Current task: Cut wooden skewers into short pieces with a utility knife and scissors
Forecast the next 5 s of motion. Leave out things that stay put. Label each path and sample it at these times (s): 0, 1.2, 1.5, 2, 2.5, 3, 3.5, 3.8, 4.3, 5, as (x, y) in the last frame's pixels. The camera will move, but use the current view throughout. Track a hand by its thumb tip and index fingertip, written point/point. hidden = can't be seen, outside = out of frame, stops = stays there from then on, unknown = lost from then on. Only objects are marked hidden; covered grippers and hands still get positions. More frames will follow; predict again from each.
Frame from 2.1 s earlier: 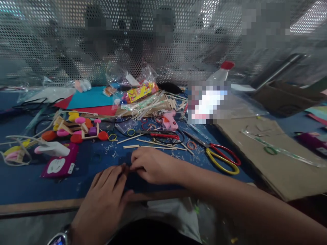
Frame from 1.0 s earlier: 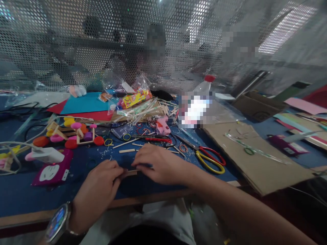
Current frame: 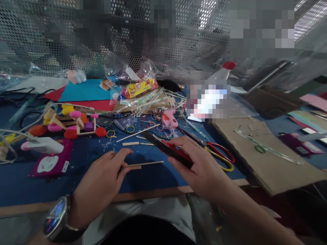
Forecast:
red and black utility knife: (170, 150) (155, 197) (149, 200) (148, 203) (148, 204) (146, 205) (146, 204) (146, 204) stops
flat popsicle stick piece: (134, 168) (137, 168) (138, 167) stops
left hand: (125, 165)/(133, 154) (129, 168)/(135, 174) (126, 171)/(136, 173) (124, 172)/(139, 168) (126, 175)/(140, 167) (127, 176)/(139, 169) (127, 173)/(139, 169) stops
right hand: (171, 157)/(167, 147) (151, 198)/(146, 196) (141, 193)/(143, 195) (146, 190)/(142, 197) (146, 190)/(143, 197) (141, 192)/(142, 199) (145, 190)/(142, 198) (146, 190)/(142, 198) (146, 190)/(142, 198) (146, 194)/(145, 204)

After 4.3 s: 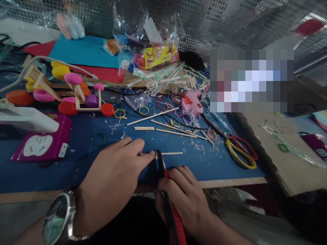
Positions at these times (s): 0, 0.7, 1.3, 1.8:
red and black utility knife: (169, 204) (170, 205) (173, 207) (175, 201)
right hand: (163, 184)/(159, 192) (163, 187)/(162, 199) (164, 190)/(165, 201) (167, 189)/(168, 201)

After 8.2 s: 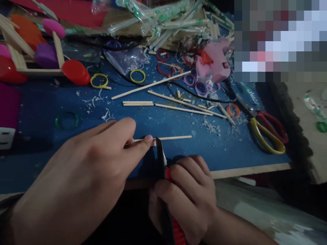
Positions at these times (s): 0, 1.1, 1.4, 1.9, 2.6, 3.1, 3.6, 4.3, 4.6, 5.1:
red and black utility knife: (169, 201) (173, 207) (176, 211) (181, 213) (172, 202) (170, 207) (186, 236) (283, 170) (256, 151) (218, 153)
thin wooden skewer: (159, 139) (158, 139) (161, 139) (167, 141) (165, 139) (164, 140) (161, 141) (171, 136) (176, 133) (180, 128)
flat popsicle stick piece: (153, 143) (95, 137) (74, 134) stops
left hand: (132, 151)/(148, 151) (103, 152)/(121, 137) (144, 145)/(150, 144) (142, 148)/(150, 149) (141, 147)/(146, 150) (138, 150)/(146, 153) (137, 145)/(145, 153) (151, 142)/(158, 144) (162, 144)/(172, 138) (162, 142)/(168, 137)
right hand: (159, 186)/(159, 197) (160, 179)/(159, 189) (160, 181)/(161, 191) (155, 195)/(166, 196) (148, 180)/(157, 180) (151, 190)/(160, 190) (157, 219)/(169, 215) (273, 180)/(279, 156) (248, 157)/(237, 126) (224, 164)/(203, 133)

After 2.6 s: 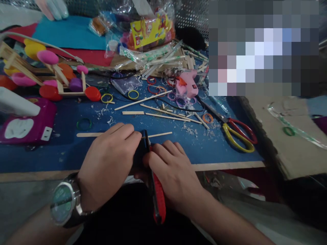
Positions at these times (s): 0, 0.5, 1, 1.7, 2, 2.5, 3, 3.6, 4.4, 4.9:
red and black utility knife: (155, 180) (154, 184) (163, 201) (216, 150) (205, 141) (187, 145) (177, 148) (173, 149) (165, 142) (164, 144)
thin wooden skewer: (151, 136) (150, 137) (149, 138) (155, 134) (159, 133) (162, 129) stops
left hand: (134, 140)/(138, 145) (132, 143)/(138, 147) (132, 140)/(138, 147) (141, 138)/(146, 140) (149, 139)/(156, 136) (148, 138)/(154, 136) (146, 138)/(152, 138) (146, 139)/(151, 137) (145, 139)/(151, 141) (147, 137)/(152, 137)
right hand: (138, 164)/(146, 167) (140, 170)/(148, 175) (143, 188)/(153, 191) (216, 159)/(209, 140) (204, 146)/(193, 125) (193, 154)/(176, 131) (185, 160)/(170, 136) (182, 161)/(168, 137) (176, 165)/(164, 138) (177, 165)/(162, 138)

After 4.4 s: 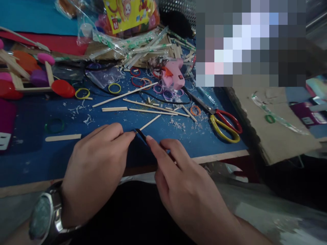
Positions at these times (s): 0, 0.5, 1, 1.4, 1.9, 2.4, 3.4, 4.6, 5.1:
red and black utility knife: (148, 142) (148, 144) (149, 143) (147, 141) (144, 139) (145, 140) (146, 141) (141, 136) (144, 139)
left hand: (126, 140)/(134, 141) (128, 138)/(135, 137) (127, 138)/(134, 142) (128, 137)/(135, 137) (127, 138)/(135, 137) (141, 164)/(134, 132) (130, 159)/(131, 132) stops
right hand: (161, 165)/(147, 137) (162, 166)/(145, 137) (164, 165)/(144, 140) (163, 161)/(142, 136) (161, 158)/(140, 134) (163, 158)/(143, 135) (165, 162)/(147, 141) (159, 155)/(141, 133) (163, 161)/(144, 139)

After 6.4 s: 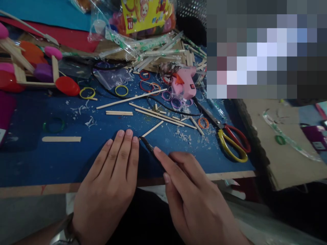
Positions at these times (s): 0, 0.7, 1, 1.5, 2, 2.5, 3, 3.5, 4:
red and black utility knife: (154, 152) (154, 153) (153, 152) (153, 151) (149, 146) (150, 149) (152, 154) (148, 148) (144, 143)
right hand: (170, 175)/(154, 150) (169, 177)/(153, 150) (166, 174)/(152, 147) (167, 172)/(152, 145) (164, 173)/(149, 143) (167, 179)/(151, 149) (169, 184)/(154, 155) (164, 176)/(146, 147) (162, 170)/(144, 140)

